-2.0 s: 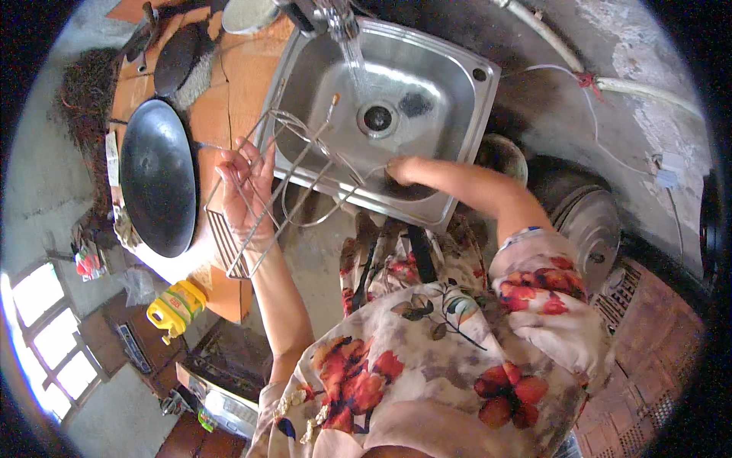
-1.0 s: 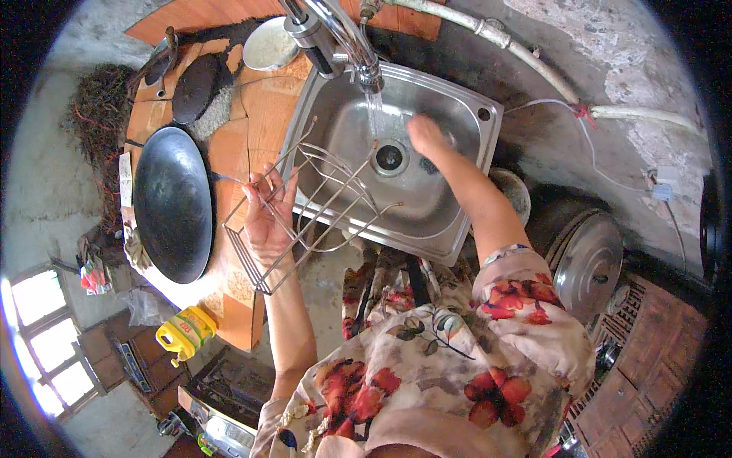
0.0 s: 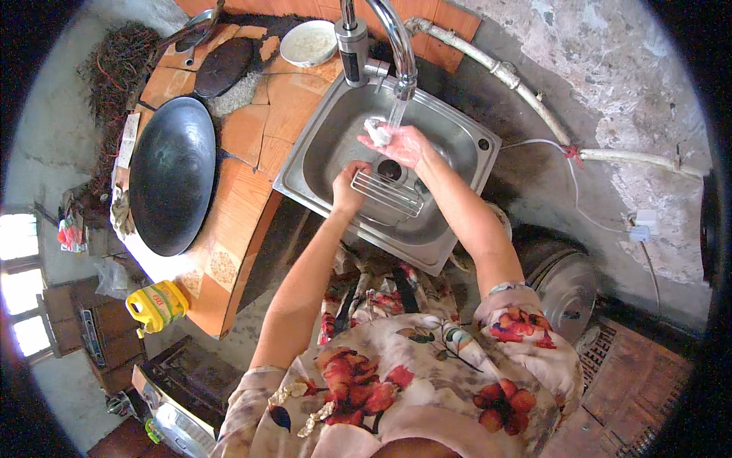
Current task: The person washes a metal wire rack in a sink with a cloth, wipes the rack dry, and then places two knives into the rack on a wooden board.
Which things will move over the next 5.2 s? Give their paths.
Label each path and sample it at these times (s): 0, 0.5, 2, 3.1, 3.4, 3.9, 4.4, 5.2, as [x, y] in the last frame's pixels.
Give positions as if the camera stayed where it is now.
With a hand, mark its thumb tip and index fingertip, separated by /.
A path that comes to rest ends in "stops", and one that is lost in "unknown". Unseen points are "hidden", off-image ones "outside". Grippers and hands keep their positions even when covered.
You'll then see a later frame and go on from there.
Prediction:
metal wire rack: [384, 200] [396, 184] stops
white cloth: [376, 131] [383, 128] [390, 128] [390, 127] [381, 134] [385, 130] [392, 128] [404, 141]
left hand: [369, 174]/[367, 168] [375, 138]/[375, 136] [378, 123]/[382, 129] [379, 138]/[384, 113] [374, 135]/[374, 115] [371, 131]/[372, 116] [376, 127]/[378, 124] [404, 121]/[391, 117]
right hand: [384, 126]/[371, 121] [388, 134]/[381, 123] [403, 126]/[389, 112] [404, 115]/[393, 116] [392, 122]/[387, 115] [376, 135]/[378, 126] [381, 131]/[382, 126] [408, 135]/[408, 130]

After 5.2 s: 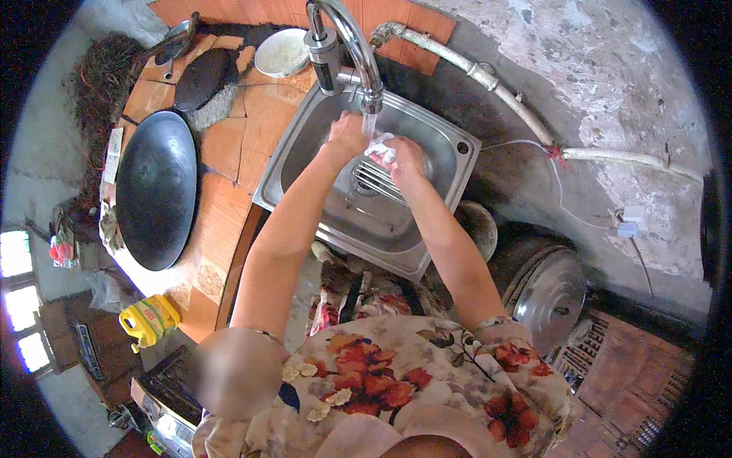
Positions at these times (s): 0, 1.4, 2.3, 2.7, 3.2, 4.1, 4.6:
white cloth: [381, 149] [361, 144] [347, 126] [358, 125] [349, 131] [356, 126] [361, 124]
left hand: [380, 129]/[368, 125] [353, 130]/[357, 135] [316, 118]/[327, 116] [334, 108]/[354, 109] [359, 125]/[366, 126] [335, 118]/[339, 113] [348, 132]/[343, 109]
right hand: [385, 142]/[385, 137] [351, 137]/[359, 135] [379, 135]/[377, 126] [377, 125]/[368, 123] [342, 140]/[344, 138] [386, 121]/[382, 123] [383, 122]/[379, 117]

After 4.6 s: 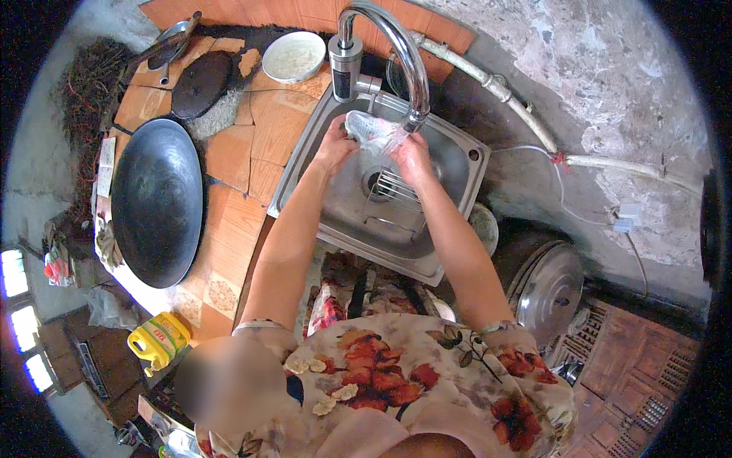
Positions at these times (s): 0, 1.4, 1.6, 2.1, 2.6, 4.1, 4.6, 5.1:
metal wire rack: [393, 197] [393, 197] [397, 202] [380, 177] [374, 173] stops
white cloth: [373, 132] [390, 142] [394, 136] [419, 119] [431, 155] [406, 169] [419, 187] [413, 174]
left hand: [360, 140]/[352, 116] [363, 158]/[363, 141] [382, 191]/[384, 168] [364, 167]/[363, 155] [351, 175]/[346, 146] [397, 154]/[407, 158] [413, 171]/[416, 169] [391, 163]/[402, 161]
right hand: [397, 130]/[392, 125] [385, 138]/[380, 132] [384, 137]/[377, 136] [411, 116]/[413, 135] [429, 143]/[424, 158] [441, 163]/[437, 160] [433, 169]/[435, 160] [433, 163]/[425, 166]

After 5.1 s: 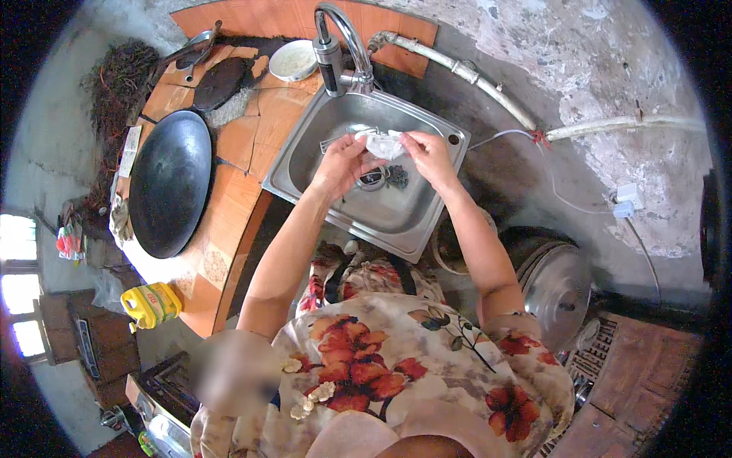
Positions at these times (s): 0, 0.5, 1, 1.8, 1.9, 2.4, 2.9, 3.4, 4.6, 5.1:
metal wire rack: [355, 156] [355, 156] [355, 156] [355, 156] [355, 156] [355, 156] [355, 156] [355, 156] [364, 150] [380, 143]
white cloth: [384, 145] [376, 146] [409, 170] [395, 146] [408, 145] [377, 132] [366, 125] [423, 143] [387, 115] [408, 122]
left hand: [362, 135]/[373, 134] [342, 135]/[360, 131] [367, 174]/[367, 180] [352, 146]/[340, 132] [356, 129]/[355, 113] [350, 143]/[354, 124] [320, 166]/[324, 142] [375, 207]/[384, 197] [352, 148]/[343, 138] [375, 155]/[369, 133]
right hand: [401, 135]/[397, 141] [407, 132]/[395, 130] [426, 142]/[410, 147] [419, 128]/[413, 130] [428, 129]/[426, 128] [407, 127]/[405, 118] [393, 117]/[384, 109] [447, 132]/[443, 128] [394, 118]/[394, 114] [412, 122]/[406, 118]

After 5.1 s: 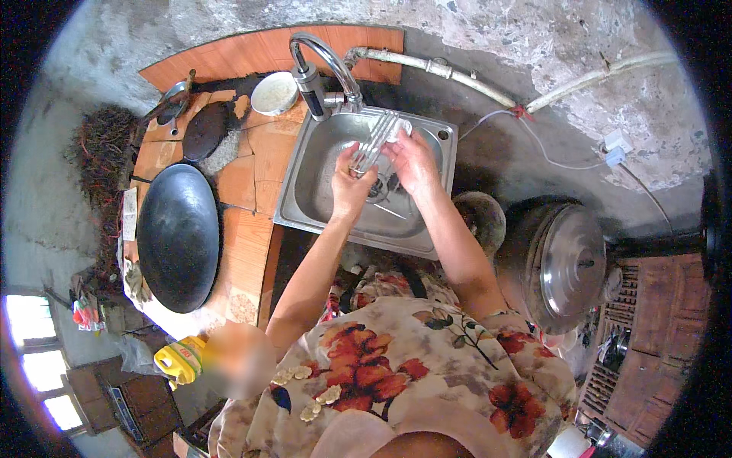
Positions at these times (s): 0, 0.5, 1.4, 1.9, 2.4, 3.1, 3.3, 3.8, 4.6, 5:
metal wire rack: [377, 155] [378, 160] [363, 176] [368, 178] [373, 177] [357, 182] [359, 182] [325, 182] [341, 187] [332, 180]
white cloth: [398, 129] [363, 164] [350, 144] [354, 152] [390, 183] [401, 164] [381, 159] [394, 180] [374, 186] [358, 212]
left hand: [375, 167]/[364, 148] [394, 194]/[353, 157] [359, 199]/[374, 196] [336, 149]/[369, 147] [340, 147]/[363, 151] [328, 145]/[344, 172] [330, 157]/[346, 186] [252, 170]/[277, 197] [311, 175]/[329, 175] [315, 175]/[324, 173]
right hand: [402, 129]/[395, 126] [383, 155]/[377, 159] [367, 130]/[364, 139] [372, 188]/[369, 180] [391, 193]/[390, 190] [419, 145]/[414, 139] [385, 179]/[383, 172] [404, 152]/[395, 159] [391, 142]/[367, 158] [356, 206]/[347, 208]

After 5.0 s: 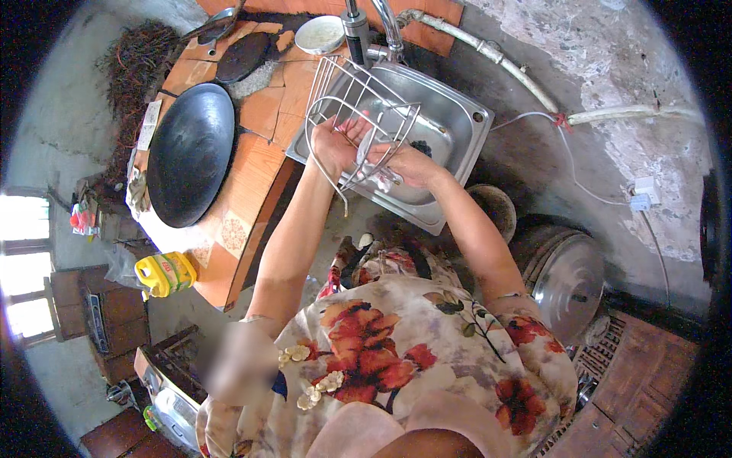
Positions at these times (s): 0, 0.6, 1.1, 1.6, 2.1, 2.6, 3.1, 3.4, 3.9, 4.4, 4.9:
metal wire rack: [355, 126] [334, 116] [338, 118] [330, 111] [338, 123] [315, 116] [327, 120] [369, 140] [379, 132] [376, 131] [400, 154]
white cloth: [372, 164] [377, 134] [375, 133] [377, 126] [375, 126] [399, 152] [393, 165] [414, 65] [421, 76] [425, 80] [382, 90]
left hand: [339, 118]/[349, 118] [315, 129]/[323, 129] [326, 134]/[333, 134] [327, 136]/[332, 132] [337, 132]/[334, 135] [325, 114]/[320, 119] [307, 104]/[313, 114] [341, 100]/[340, 117] [338, 88]/[361, 90] [331, 85]/[363, 101] [377, 96]/[369, 120]
right hand: [371, 157]/[362, 157] [354, 173]/[348, 171] [362, 171]/[359, 167] [365, 160]/[362, 154] [381, 115]/[373, 110] [411, 137]/[401, 135] [413, 154]/[408, 144] [406, 125]/[399, 118] [431, 87]/[425, 71] [425, 84]/[422, 87] [386, 82]/[378, 91]

